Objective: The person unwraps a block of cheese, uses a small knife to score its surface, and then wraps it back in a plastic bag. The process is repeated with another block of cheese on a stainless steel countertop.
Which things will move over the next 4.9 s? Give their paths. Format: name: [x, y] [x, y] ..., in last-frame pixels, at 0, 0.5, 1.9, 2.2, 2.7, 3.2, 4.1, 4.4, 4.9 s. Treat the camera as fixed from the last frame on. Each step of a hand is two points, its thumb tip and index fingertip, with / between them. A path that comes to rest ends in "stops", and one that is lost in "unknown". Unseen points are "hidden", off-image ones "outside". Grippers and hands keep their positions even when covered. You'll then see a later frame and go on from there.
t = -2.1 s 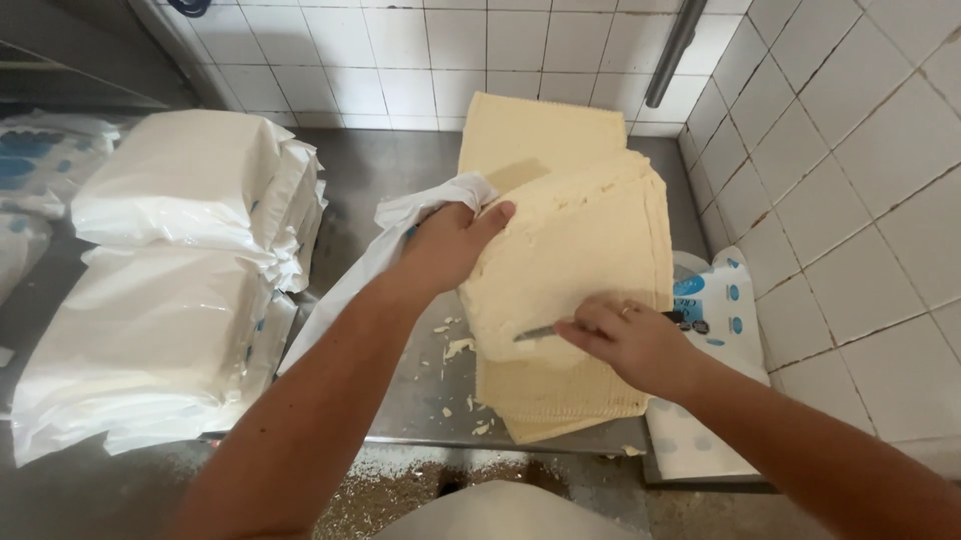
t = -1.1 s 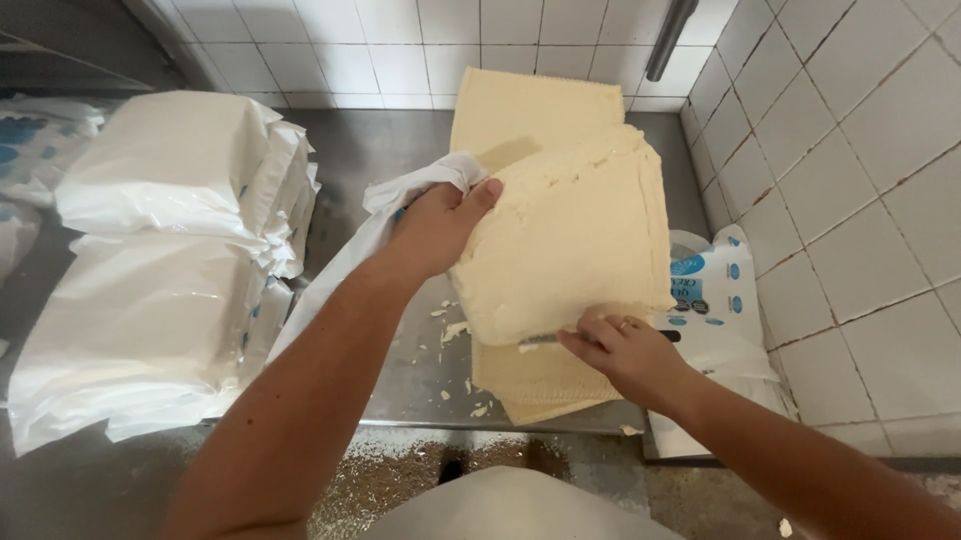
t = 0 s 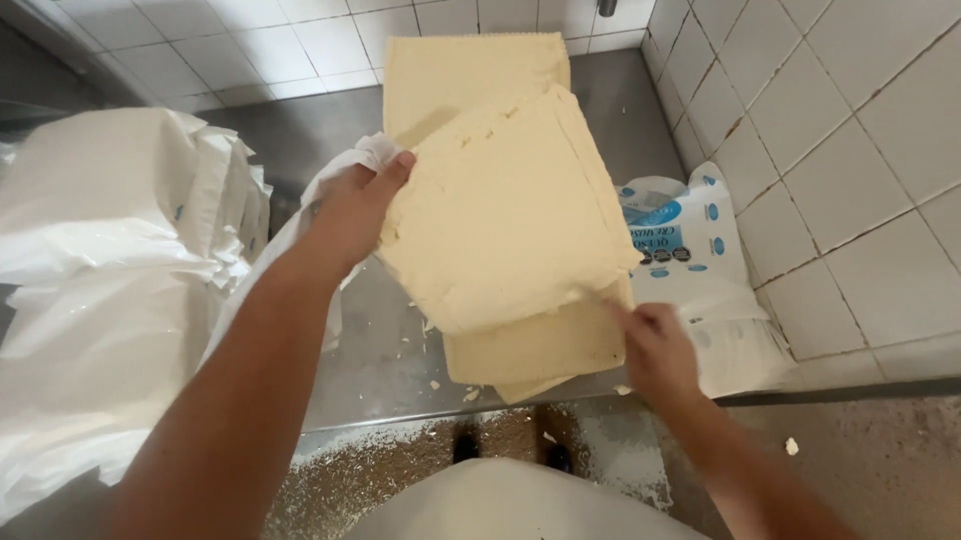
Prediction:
small black-handled knife: [608, 303] [593, 312] [588, 301] [500, 357] [523, 209] [485, 240] [532, 287] [519, 351] [585, 361]
white plastic bag: [300, 233] [308, 200] [299, 207] [294, 217] [299, 229] [293, 235] [292, 243] stops
left hand: [408, 152]/[396, 189] [411, 139]/[397, 171] [417, 152]/[403, 201] [421, 156]/[412, 209] [426, 164]/[416, 215] [426, 164]/[419, 216] [426, 169]/[415, 224] [424, 168]/[416, 221] [421, 178]/[413, 226]
right hand: [634, 317]/[624, 290] [599, 347]/[591, 323] [591, 330]/[578, 302] [517, 349]/[512, 343] [554, 235]/[548, 204] [513, 273]/[492, 242] [533, 333]/[530, 330] [525, 356]/[503, 350] [599, 365]/[581, 364]

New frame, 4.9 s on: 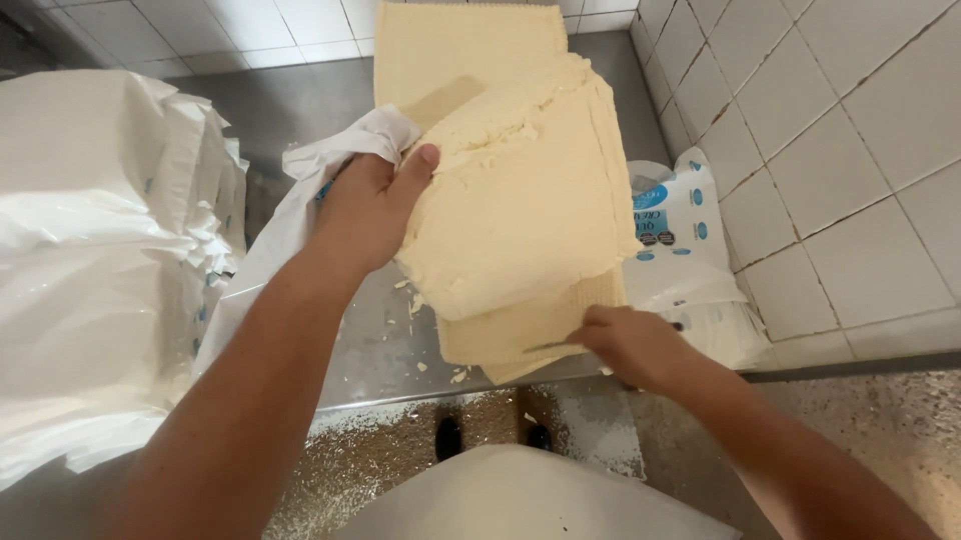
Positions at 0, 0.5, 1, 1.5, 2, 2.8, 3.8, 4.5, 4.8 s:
pale yellow cheese block: [518, 187] [523, 191] [521, 192] [519, 200] [522, 196] [498, 206] [497, 226] [512, 229] [528, 220]
small black-handled knife: [578, 342] [578, 359] [638, 347] [634, 411] [647, 329] hidden hidden hidden hidden
white plastic bag: [288, 222] [293, 220] [296, 226] [299, 225] [305, 222] [334, 202] [320, 196] stops
left hand: [423, 151]/[411, 202] [433, 140]/[418, 198] [436, 146]/[418, 178] [419, 156]/[404, 185] [425, 158]/[409, 185] [421, 176]/[418, 178] [454, 267]/[435, 157] [443, 274]/[418, 161] [442, 257]/[442, 185]
right hand: [592, 346]/[574, 345] [587, 374]/[570, 365] [644, 372]/[631, 357] [644, 413]/[628, 408] [647, 344]/[644, 339] [545, 228]/[569, 106] [485, 243]/[470, 146] [544, 184]/[538, 203] [579, 335]/[592, 350]

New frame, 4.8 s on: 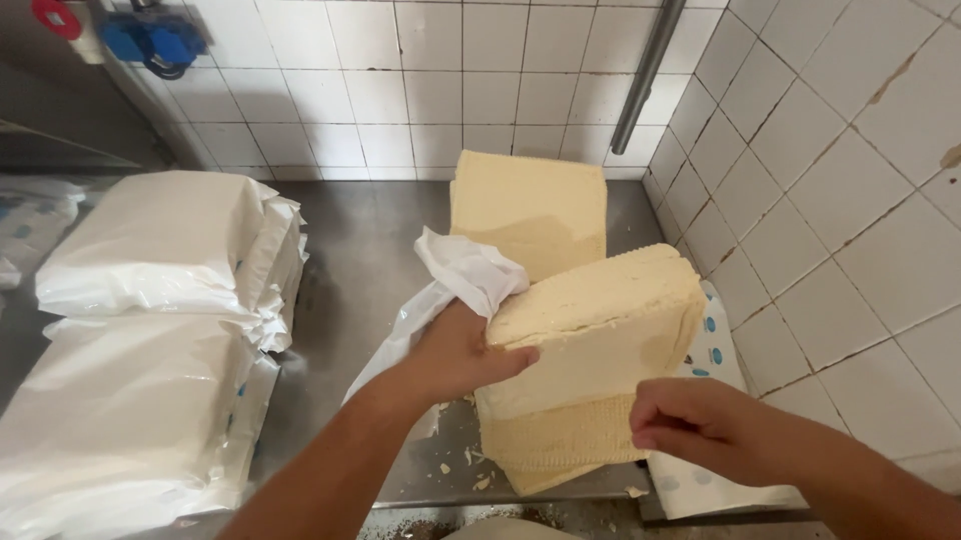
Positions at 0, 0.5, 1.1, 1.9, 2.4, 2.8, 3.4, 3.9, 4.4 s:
pale yellow cheese block: [592, 330] [593, 323] [604, 356] [590, 335] [593, 339] [588, 333] [588, 333] [589, 333] [577, 331]
white plastic bag: [432, 297] [441, 290] [434, 291] [541, 214] [556, 223] [563, 251] [566, 242] [570, 244] [559, 242]
left hand: [533, 352]/[529, 294] [540, 353]/[533, 295] [528, 389]/[542, 305] [532, 326]/[502, 313] [527, 313]/[470, 326] [487, 322]/[471, 319] [505, 403]/[484, 382] [548, 322]/[481, 288] [548, 331]/[479, 294]
right hand: [643, 434]/[653, 450] [689, 344]/[697, 319] [541, 256]/[493, 246] [692, 240]/[691, 213] [680, 238]/[709, 234] [704, 304]/[705, 285] [667, 385]/[678, 374] [595, 423]/[688, 355] [565, 399]/[656, 359]

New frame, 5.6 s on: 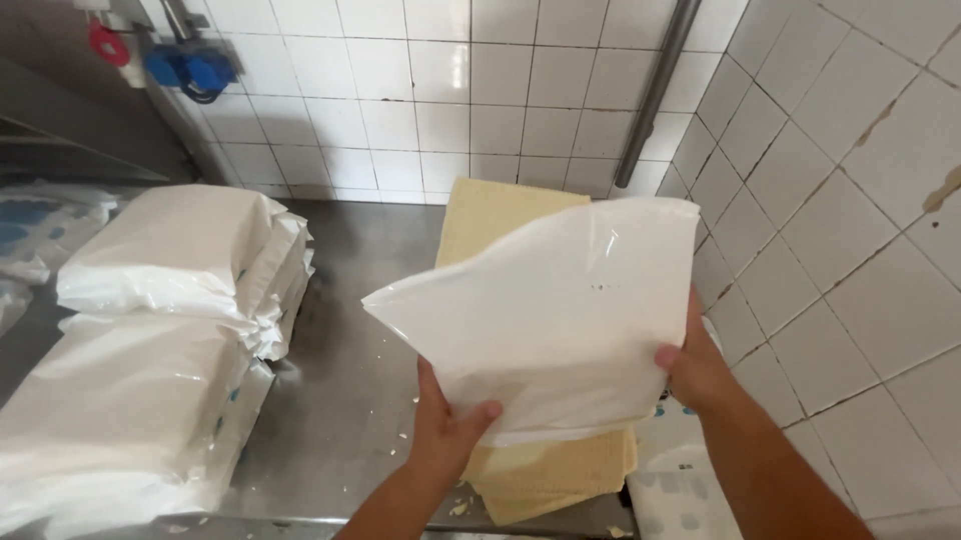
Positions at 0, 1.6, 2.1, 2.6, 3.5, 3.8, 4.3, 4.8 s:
small black-handled knife: hidden hidden hidden hidden hidden [659, 461] [634, 359] [529, 356]
white plastic bag: [556, 315] [125, 407] [143, 382] [150, 339] [113, 376] stops
left hand: [497, 401]/[444, 339] [27, 413]/[3, 421] [105, 408]/[112, 378] [172, 354]/[172, 325] outside/[366, 534] outside/[413, 520] [474, 505]/[454, 434] [478, 476]/[463, 431]
right hand: [651, 357]/[647, 277] [224, 418]/[257, 391] [285, 525]/[288, 526] outside [617, 464]/[627, 462] [652, 464]/[657, 461] [650, 376]/[634, 359] [558, 364]/[518, 352]

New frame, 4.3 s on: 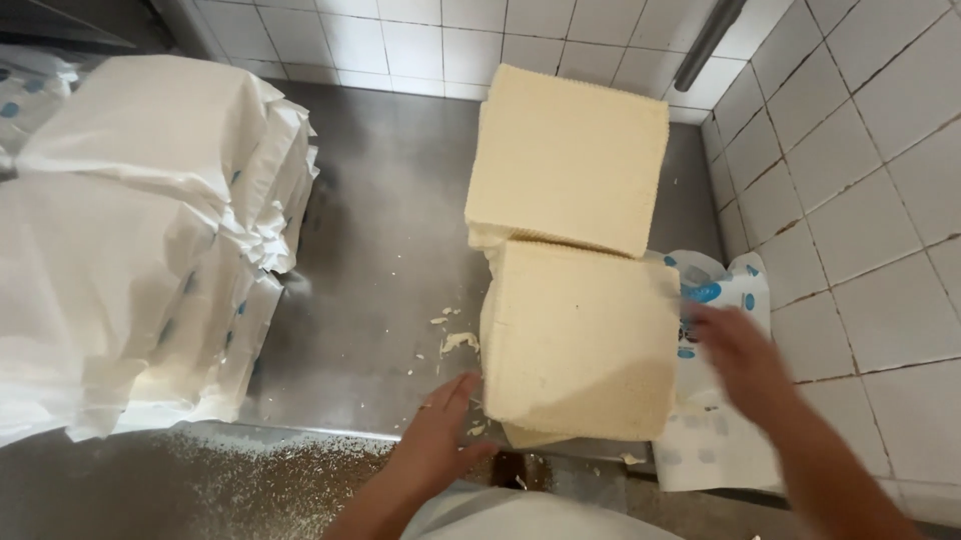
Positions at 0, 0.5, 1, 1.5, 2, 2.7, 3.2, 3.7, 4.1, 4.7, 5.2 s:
small black-handled knife: [691, 310] [565, 295] [563, 291] [578, 310] [561, 324] [567, 333] [578, 374] [568, 426] [573, 383] [566, 377] [564, 377]
left hand: [497, 450]/[475, 374] [500, 418]/[484, 369] [503, 419]/[486, 364] [503, 423]/[485, 366] [483, 457]/[477, 419] [441, 503]/[424, 486] [445, 508]/[426, 484] [448, 501]/[428, 472] stops
right hand: [709, 333]/[690, 310] [596, 307]/[552, 289] [591, 298]/[545, 281] [603, 323]/[561, 303] [557, 315]/[549, 316] [551, 327]/[541, 325] [564, 365]/[568, 370] [585, 442]/[545, 422] [593, 404]/[557, 384] [584, 397]/[558, 384] [593, 406]/[560, 392]

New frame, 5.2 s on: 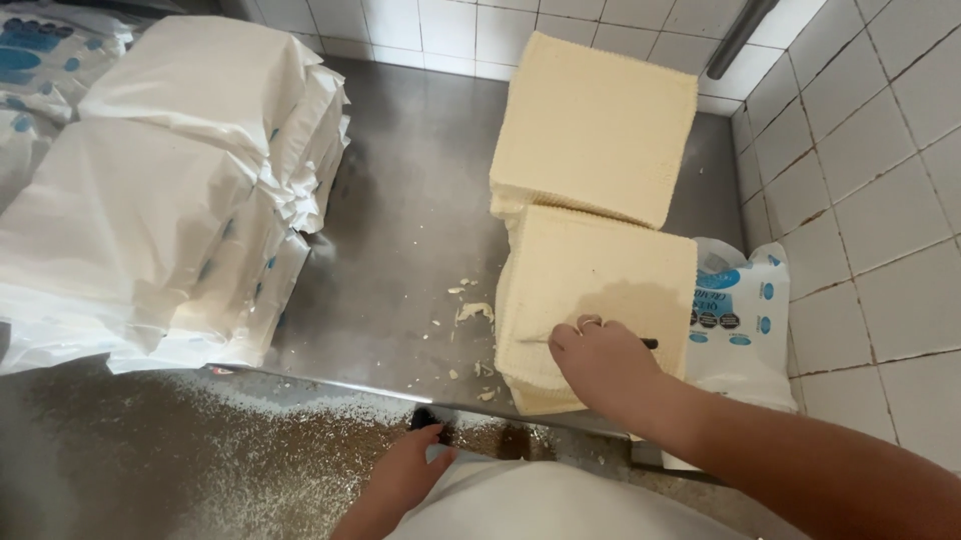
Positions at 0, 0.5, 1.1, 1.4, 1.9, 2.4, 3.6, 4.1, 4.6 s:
small black-handled knife: [577, 341] [580, 336] [647, 298] [628, 318] [625, 293] [603, 358] [625, 361] [613, 370] [613, 381]
left hand: [453, 449]/[439, 428] [447, 453]/[434, 430] [438, 438]/[423, 416] [443, 439]/[430, 416] [444, 447]/[431, 423] [396, 422]/[398, 413] [381, 413]/[375, 402] [382, 409]/[376, 398] [379, 420]/[374, 408]
right hand: [603, 369]/[572, 354] [603, 360]/[572, 337] [682, 321]/[635, 294] [662, 343]/[612, 312] [618, 291]/[611, 307] [598, 357]/[596, 362] [639, 387]/[605, 352] [635, 392]/[607, 382] [642, 416]/[598, 385]

